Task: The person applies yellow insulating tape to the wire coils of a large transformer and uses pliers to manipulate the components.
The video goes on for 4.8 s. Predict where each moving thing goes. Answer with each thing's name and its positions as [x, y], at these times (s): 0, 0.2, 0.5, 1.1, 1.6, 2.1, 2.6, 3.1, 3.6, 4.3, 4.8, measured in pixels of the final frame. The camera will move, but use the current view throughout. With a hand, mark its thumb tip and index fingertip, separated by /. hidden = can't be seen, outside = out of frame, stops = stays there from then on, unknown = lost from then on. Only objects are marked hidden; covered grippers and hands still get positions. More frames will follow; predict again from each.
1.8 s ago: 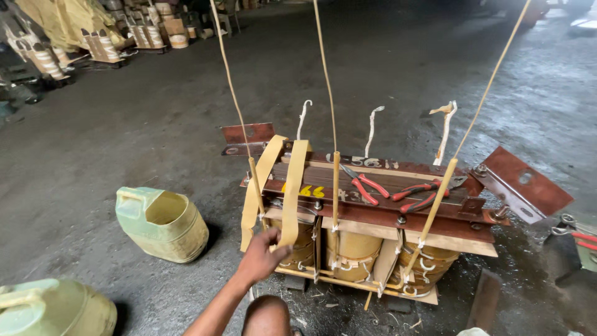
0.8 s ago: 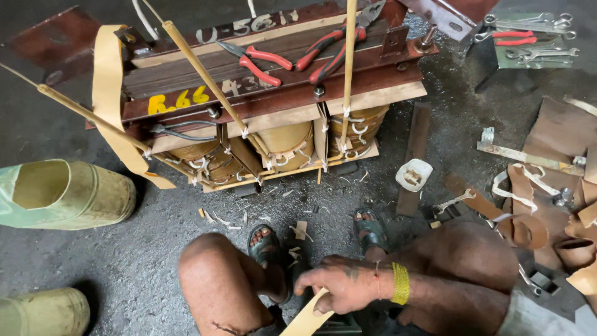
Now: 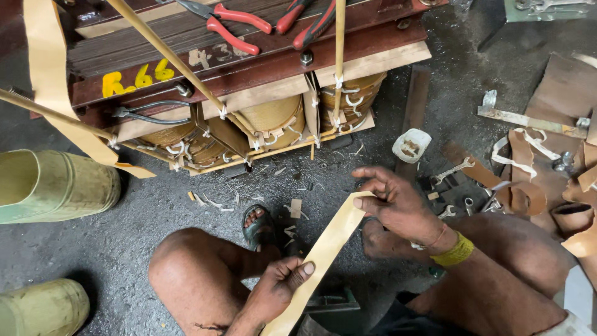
long yellow insulating paper strip: [320, 257] [324, 252] [322, 249] [327, 254] [321, 246] [330, 268] [340, 285] [340, 285] [340, 285] hidden hidden
short folded yellow insulating tape piece: hidden hidden hidden hidden hidden [385, 217] [436, 229] [428, 235] [429, 232] [436, 251] [524, 233]
left hand: [312, 267]/[314, 279] [312, 269]/[315, 280] [307, 264]/[315, 269] [325, 261]/[319, 235] [311, 244]/[315, 252] [343, 247]/[307, 197] [406, 224]/[413, 219] [392, 229]/[403, 229] [391, 225]/[402, 225] [422, 246]/[404, 229] [430, 254]/[406, 213]
right hand: [358, 202]/[353, 176] [367, 191]/[364, 164] [368, 191]/[366, 164] [366, 199]/[360, 169] [370, 195]/[366, 165] [424, 205]/[439, 170] [483, 238]/[502, 207] [476, 253]/[474, 244] [478, 255]/[483, 226] [481, 258]/[516, 233] [496, 249]/[534, 230]

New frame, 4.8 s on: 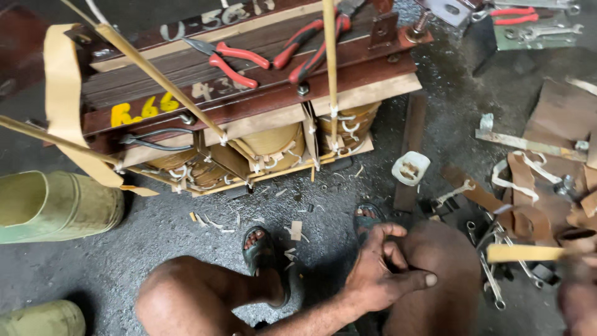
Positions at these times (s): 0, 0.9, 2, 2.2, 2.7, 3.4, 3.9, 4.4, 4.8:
short folded yellow insulating tape piece: [527, 253] [392, 200] [381, 187] [371, 187] [349, 187] [352, 182] [340, 183] [333, 195] [334, 202]
left hand: [427, 276]/[402, 234] [386, 197]/[390, 198] [385, 192]/[386, 181] [381, 196]/[382, 193] [350, 175]/[351, 176] [352, 168]/[353, 168] [337, 168]/[337, 168] [330, 180]/[331, 180] [332, 187]/[333, 187]
right hand: [499, 270]/[538, 249] [400, 194]/[414, 176] [391, 187]/[397, 171] [387, 189]/[389, 173] [392, 173]/[396, 169] [393, 177]/[399, 174] [387, 164]/[395, 157] [340, 154]/[344, 147] [340, 155]/[350, 142]

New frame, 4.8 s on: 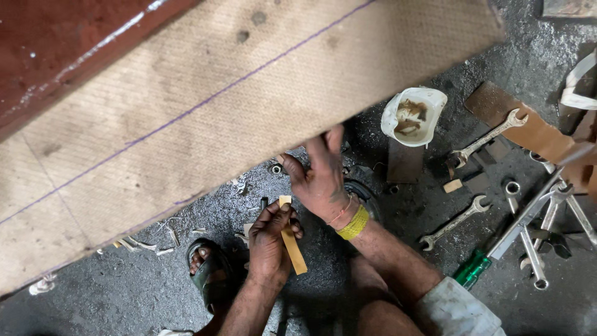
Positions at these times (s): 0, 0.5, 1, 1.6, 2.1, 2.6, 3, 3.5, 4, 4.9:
short folded yellow insulating tape piece: [291, 241] [297, 244] [299, 245] [299, 248] [301, 259] [285, 248] [318, 254] [324, 250] [300, 222] [287, 225]
left hand: [285, 209]/[288, 203] [292, 211]/[296, 206] [295, 214]/[299, 208] [297, 216]/[300, 210] [296, 224]/[299, 215] [285, 216]/[288, 206] [325, 226]/[329, 207] [328, 227]/[334, 206] [300, 199]/[294, 177] [279, 199]/[274, 183]
right hand: [281, 157]/[293, 128] [281, 164]/[303, 115] [277, 154]/[295, 110] [291, 142]/[298, 123] [270, 152]/[293, 124] [328, 202]/[332, 162] [329, 228]/[325, 210] [349, 223]/[353, 216] [336, 198]/[330, 177] [273, 143]/[290, 115]

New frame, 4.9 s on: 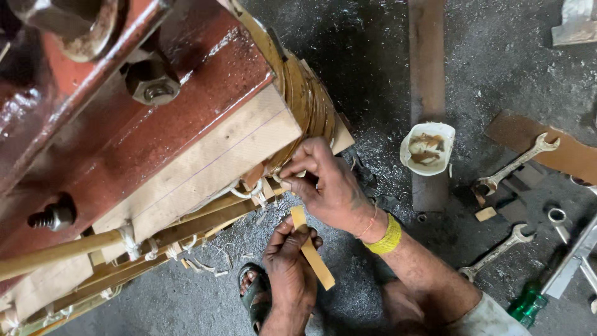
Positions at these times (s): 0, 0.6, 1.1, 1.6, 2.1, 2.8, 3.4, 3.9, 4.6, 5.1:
short folded yellow insulating tape piece: [312, 252] [281, 203] [288, 229] [311, 209] [297, 217] [292, 187] [292, 186] [289, 179] [289, 175] [282, 174]
left hand: [303, 229]/[299, 215] [286, 217]/[271, 198] [283, 199]/[278, 187] [295, 199]/[288, 180] [292, 190]/[288, 176] [292, 194]/[296, 180] [288, 192]/[295, 183] [289, 189]/[290, 181] [289, 187]/[290, 176] [284, 184]/[287, 179]
right hand: [290, 182]/[300, 158] [308, 171]/[313, 143] [310, 185]/[318, 156] [312, 173]/[307, 158] [301, 177]/[293, 167] [305, 182]/[302, 174] [307, 188]/[302, 177] [303, 186]/[294, 169] [301, 179]/[299, 169] [305, 181]/[296, 172]

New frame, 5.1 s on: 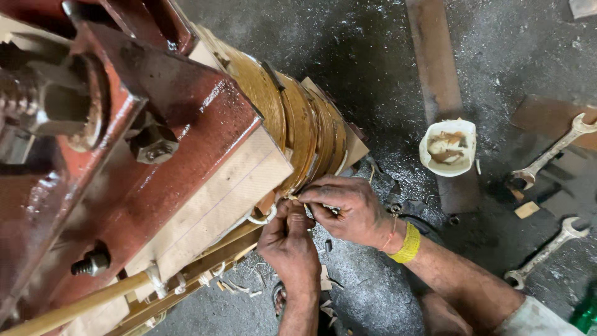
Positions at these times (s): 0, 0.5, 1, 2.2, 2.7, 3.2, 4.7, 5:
short folded yellow insulating tape piece: [292, 198] [306, 213] [328, 191] [319, 171] [306, 208] [340, 213] [307, 201] [307, 188]
left hand: [295, 207]/[298, 201] [319, 219]/[324, 225] [302, 226]/[294, 211] [301, 206]/[298, 197] [309, 222]/[308, 227] [313, 222]/[313, 215] [306, 205]/[307, 199] [307, 205]/[307, 209]
right hand: [313, 203]/[303, 195] [311, 215]/[305, 196] [307, 200]/[305, 191] [329, 228]/[335, 221] [329, 212]/[315, 194] [314, 213]/[311, 196] [326, 233]/[337, 225] [345, 213]/[329, 198]

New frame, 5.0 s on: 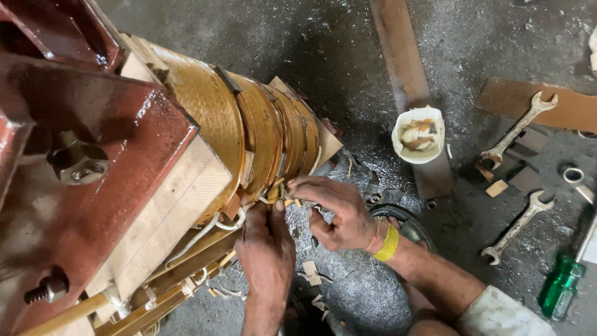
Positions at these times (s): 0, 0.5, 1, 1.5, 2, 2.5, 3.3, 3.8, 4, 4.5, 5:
short folded yellow insulating tape piece: [275, 191] [280, 210] [309, 205] [302, 188] [280, 179] [284, 183] [274, 207] [278, 204] [298, 209] [302, 210] [297, 201]
left hand: [277, 209]/[279, 212] [300, 219]/[298, 219] [281, 211]/[276, 200] [273, 205]/[279, 200] [279, 208]/[276, 199] [272, 208]/[270, 199] [286, 210]/[280, 204] [286, 207]/[286, 220] [291, 207]/[291, 216] [286, 210]/[288, 208] [296, 219]/[287, 203]
right hand: [314, 213]/[296, 200] [293, 222]/[286, 204] [294, 208]/[288, 199] [287, 196]/[283, 197] [281, 196]/[298, 184] [304, 222]/[298, 209] [313, 222]/[296, 166] [313, 221]/[302, 181] [304, 215]/[297, 188] [310, 208]/[304, 187] [304, 188]/[305, 175]

